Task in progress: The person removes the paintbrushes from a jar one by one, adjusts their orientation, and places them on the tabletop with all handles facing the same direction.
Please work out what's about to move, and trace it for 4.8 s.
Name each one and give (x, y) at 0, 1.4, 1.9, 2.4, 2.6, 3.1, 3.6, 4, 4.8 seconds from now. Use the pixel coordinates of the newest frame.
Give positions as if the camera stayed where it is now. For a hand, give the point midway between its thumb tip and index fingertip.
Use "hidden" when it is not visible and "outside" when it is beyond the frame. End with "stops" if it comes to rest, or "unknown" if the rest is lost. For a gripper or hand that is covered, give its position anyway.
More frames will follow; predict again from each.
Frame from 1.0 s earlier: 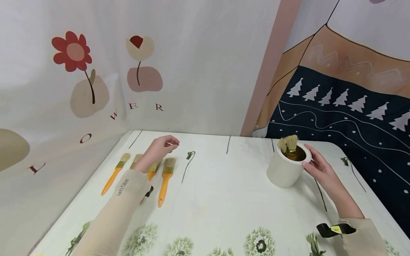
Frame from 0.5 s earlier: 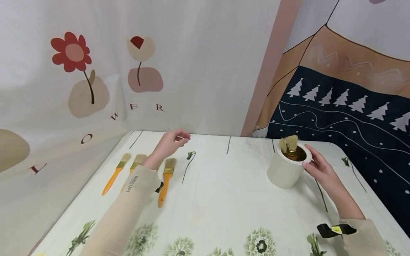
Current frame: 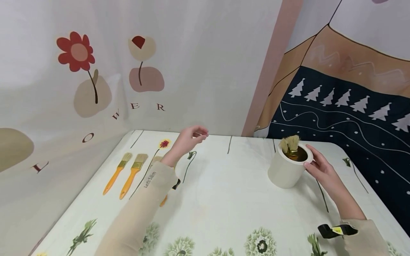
narrow paintbrush with orange handle: (287, 151) (287, 151) (287, 151) (289, 154) (290, 154) (290, 150) (266, 136) (227, 144) (189, 169)
left hand: (201, 135) (260, 140) (281, 146) (283, 153) (284, 149) (285, 133) (257, 116) (219, 120) (186, 144)

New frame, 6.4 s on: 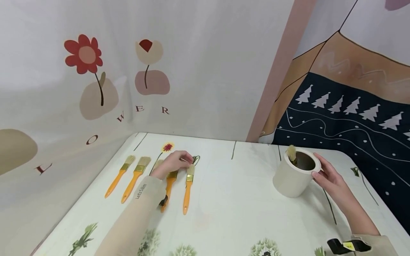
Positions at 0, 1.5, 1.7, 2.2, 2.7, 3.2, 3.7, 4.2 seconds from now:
narrow paintbrush with orange handle: (293, 159) (293, 159) (293, 159) (293, 159) (299, 166) (304, 161) (269, 144) (219, 164)
left hand: (186, 163) (252, 146) (267, 148) (291, 153) (292, 155) (292, 139) (255, 118) (211, 138)

